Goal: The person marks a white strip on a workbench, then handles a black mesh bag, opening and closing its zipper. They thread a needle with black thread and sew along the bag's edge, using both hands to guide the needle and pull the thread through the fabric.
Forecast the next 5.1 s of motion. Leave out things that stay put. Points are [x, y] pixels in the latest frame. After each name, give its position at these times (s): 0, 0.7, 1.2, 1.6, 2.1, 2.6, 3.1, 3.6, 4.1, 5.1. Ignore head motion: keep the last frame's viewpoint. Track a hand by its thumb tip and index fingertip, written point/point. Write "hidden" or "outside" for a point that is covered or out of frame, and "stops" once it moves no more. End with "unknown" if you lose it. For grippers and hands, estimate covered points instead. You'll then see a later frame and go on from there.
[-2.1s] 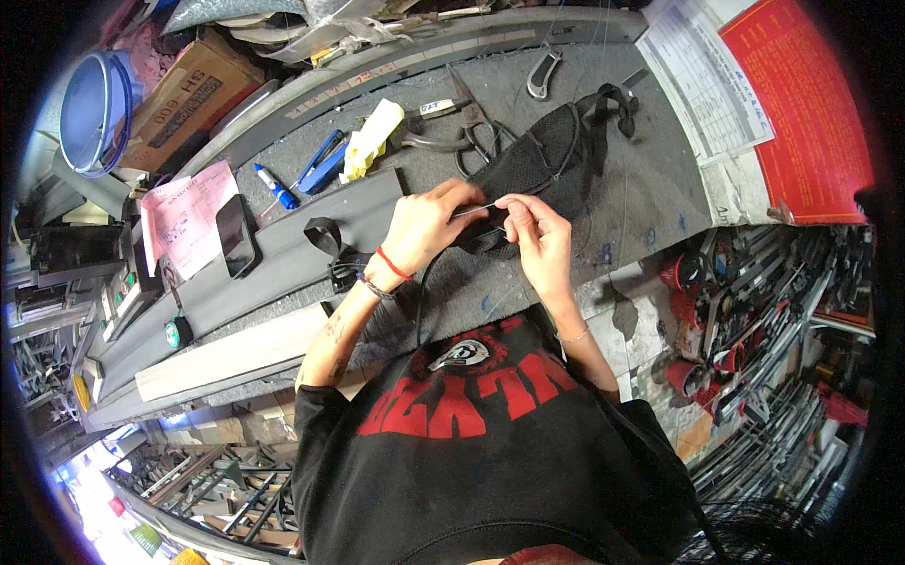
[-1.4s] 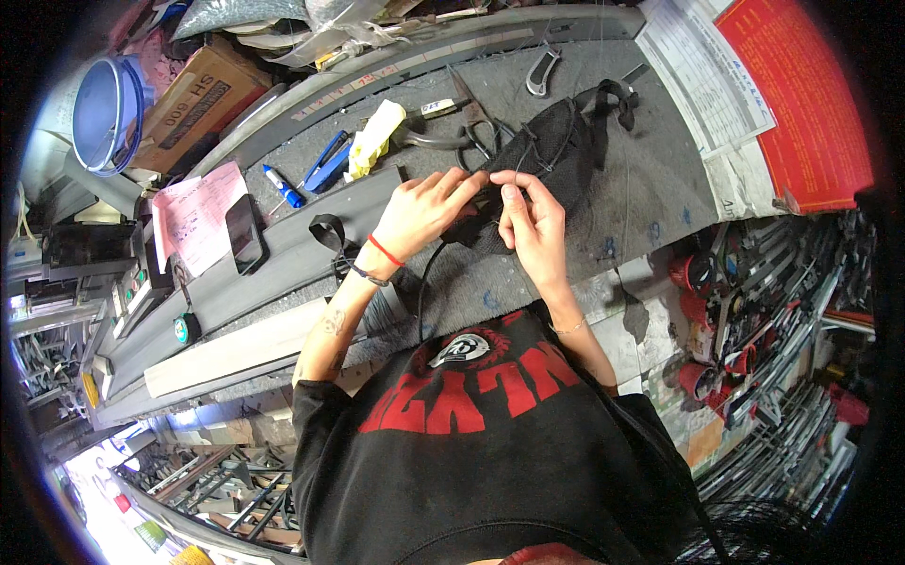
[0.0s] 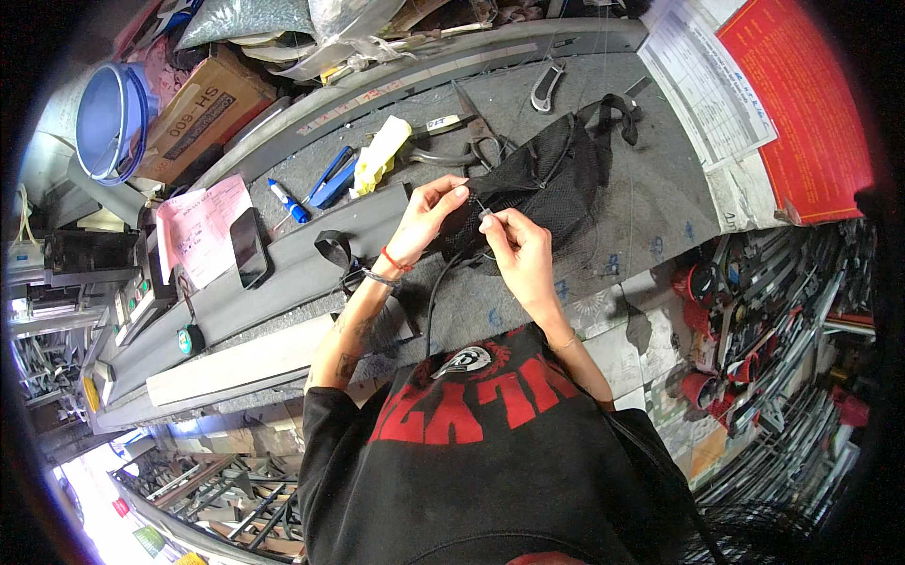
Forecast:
black mesh bag: [532, 184] [538, 181] [539, 180] [525, 210] stops
length of dark thread: [534, 181] [540, 178] [540, 172] [529, 258] [478, 219] [435, 188] [448, 184] [461, 181] [474, 178] [495, 185]
blue marker cap: hidden hidden hidden [414, 212] hidden hidden hidden hidden [329, 146] [329, 146]
left hand: [463, 188]/[472, 189] [461, 188]/[481, 199] [469, 198]/[468, 201] [423, 165]/[435, 189] [447, 204]/[457, 205] [386, 179]/[388, 176] [352, 154]/[327, 153] [317, 146]/[315, 149] [478, 184]/[481, 184] [480, 176]/[479, 168]
right hand: [486, 219]/[485, 229] [484, 216]/[486, 226] [493, 225]/[503, 215] [558, 257]/[559, 258] [504, 199]/[484, 204] [461, 185]/[464, 189] [464, 168]/[466, 175] [450, 179]/[451, 186] [469, 164]/[474, 168] [478, 161]/[471, 175]

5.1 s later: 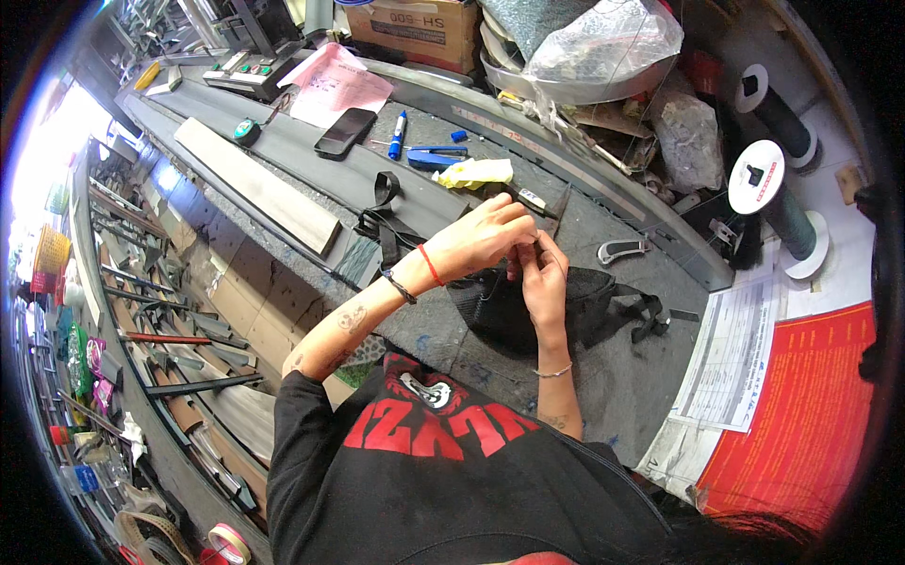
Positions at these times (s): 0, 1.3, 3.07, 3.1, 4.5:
length of dark thread: [518, 261] [511, 281] [494, 262] [494, 261] [509, 313]
left hand: [515, 246]/[520, 241] [500, 251]/[530, 226] [458, 237]/[455, 240] [459, 236]/[452, 240] [459, 296]/[458, 282]
right hand: [523, 235]/[510, 240] [540, 220]/[521, 240] [559, 257]/[546, 275] [561, 257]/[548, 277] [545, 332]/[551, 341]

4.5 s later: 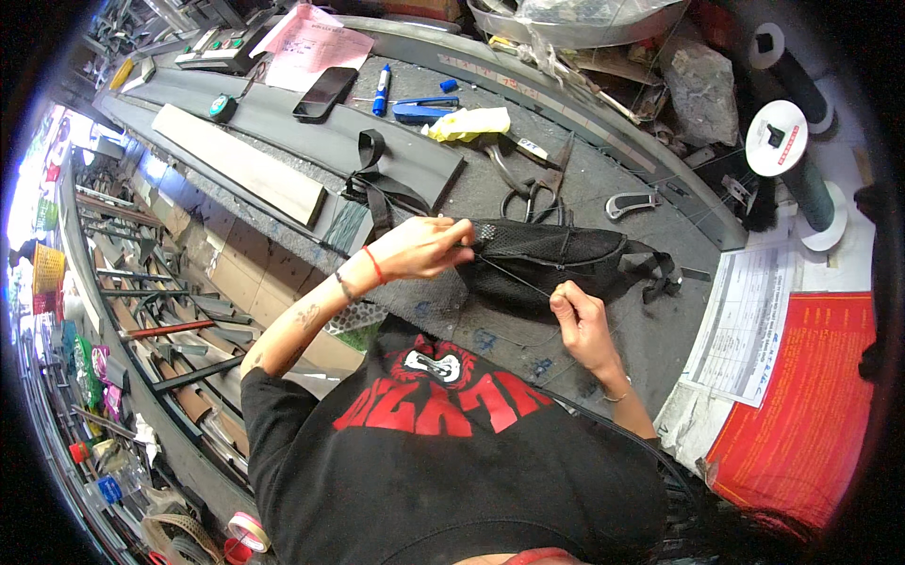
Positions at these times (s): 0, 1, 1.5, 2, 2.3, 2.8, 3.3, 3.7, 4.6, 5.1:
black mesh bag: [540, 264] [540, 264] [540, 264] [521, 260] [533, 264] stops
length of dark thread: [512, 275] [497, 270] [481, 248] [479, 260] [487, 259] [497, 249] [502, 238] [512, 250] [604, 260] [538, 220]
left hand: [457, 258]/[455, 243] [484, 262]/[489, 263] [476, 257]/[472, 246] [474, 256]/[474, 265] [480, 262]/[475, 257] [461, 285]/[465, 276] [439, 281]/[437, 271] [445, 253]/[443, 247] [569, 290]/[583, 233] [337, 252]/[359, 266]
right hand: [552, 296]/[558, 305] [515, 271]/[519, 262] [481, 221]/[487, 233] [476, 275]/[485, 249] [495, 262]/[504, 262] [533, 182]/[536, 208] [592, 157]/[577, 164] [649, 266]/[652, 257] [679, 266]/[655, 246] [720, 199]/[708, 176]

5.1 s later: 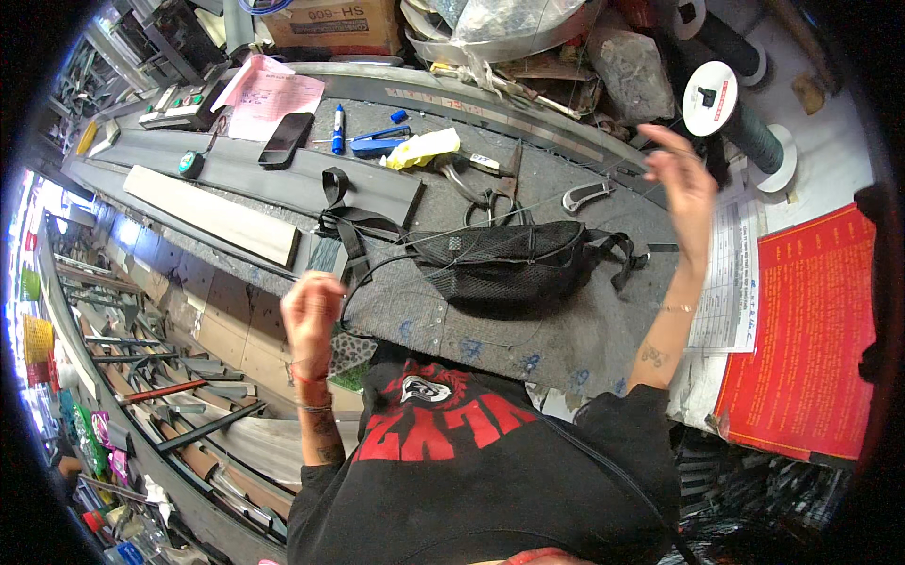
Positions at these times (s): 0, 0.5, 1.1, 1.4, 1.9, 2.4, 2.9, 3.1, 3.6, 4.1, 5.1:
length of dark thread: [495, 219] [391, 291] [389, 258] [423, 252] [442, 242] [422, 256] [413, 256] [425, 223] [533, 182] [524, 217] [577, 303]
silver and black utility knife: [587, 194] [588, 196] [670, 197] [659, 184] [625, 179] [538, 189] [534, 205] [521, 188] [607, 183] [794, 254] [653, 316]
left hand: [319, 280]/[341, 292] [209, 277]/[221, 269] [282, 213]/[302, 201] [343, 176]/[360, 162] [393, 139]/[418, 136] [349, 179]/[369, 184] [349, 134]/[375, 133] [374, 160]/[398, 164] [532, 192]/[526, 214] [476, 228]/[477, 236] [581, 307]/[577, 319]
right hand: [663, 166]/[648, 148] [591, 210]/[583, 189] [689, 215]/[695, 203] [681, 210]/[677, 204] [651, 204]/[632, 221] [571, 204]/[536, 190] [537, 236]/[537, 183] [565, 213]/[539, 173] [649, 206]/[623, 176] [768, 269]/[769, 264] [602, 311]/[586, 301]

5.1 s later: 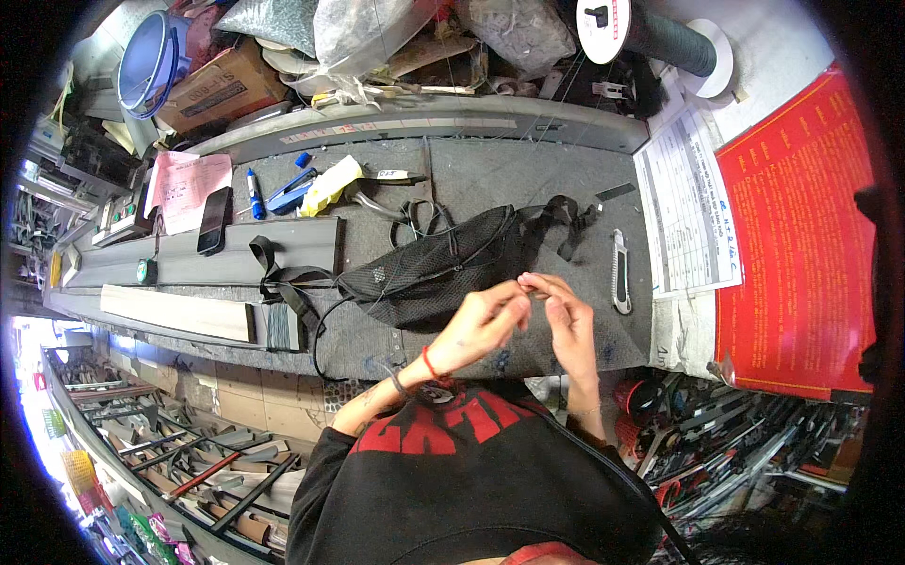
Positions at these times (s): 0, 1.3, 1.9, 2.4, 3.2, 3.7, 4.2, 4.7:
black mesh bag: [436, 268] [450, 282] stops
length of dark thread: [520, 294] [519, 366] [518, 365] [492, 347] stops
left hand: [522, 299]/[524, 311] [508, 240]/[501, 230] [491, 237]/[494, 232] stops
right hand: [550, 294]/[533, 285] [559, 275]/[565, 263] [527, 249]/[532, 249] stops

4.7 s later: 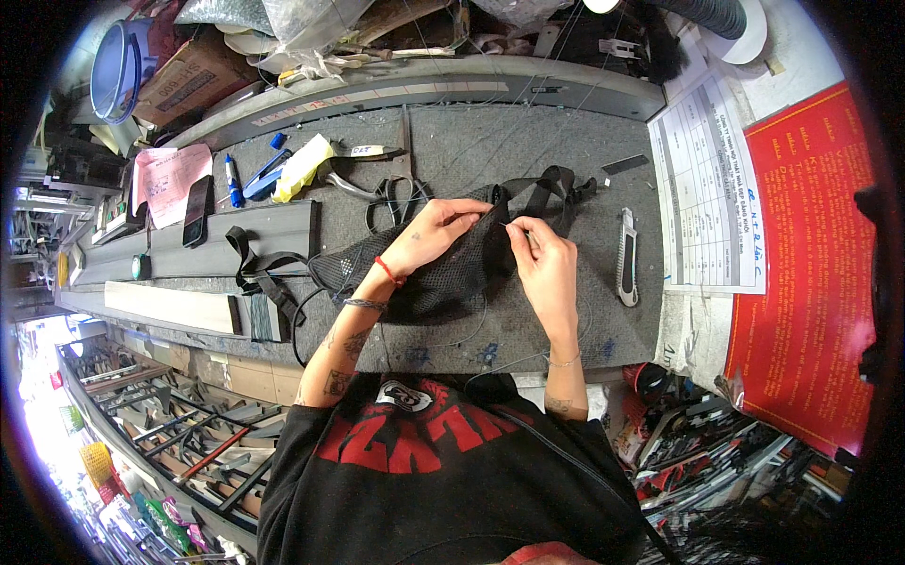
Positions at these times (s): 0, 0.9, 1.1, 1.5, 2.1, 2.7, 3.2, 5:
black mesh bag: [438, 268] [434, 266] [433, 268] [427, 271] [414, 262] [427, 265] [430, 266] [382, 305]
sewing needle: [502, 223] hidden hidden hidden hidden [473, 205] [474, 207] hidden
length of dark thread: [470, 339] [470, 336] [468, 334] [468, 335] [468, 331] [461, 337] [463, 338] [511, 210]
left hand: [475, 220]/[487, 210] [487, 223]/[493, 211] [486, 225]/[488, 214] [482, 200]/[481, 187] [476, 247]/[480, 201] [444, 202]/[457, 189] [448, 205]/[457, 193] [487, 245]/[512, 224]
right hand: [511, 228]/[516, 229] [505, 224]/[512, 226] [503, 223]/[511, 224] [495, 213]/[496, 195] [510, 198]/[504, 195] [482, 214]/[479, 219] [482, 212]/[479, 221] [517, 175]/[530, 174]

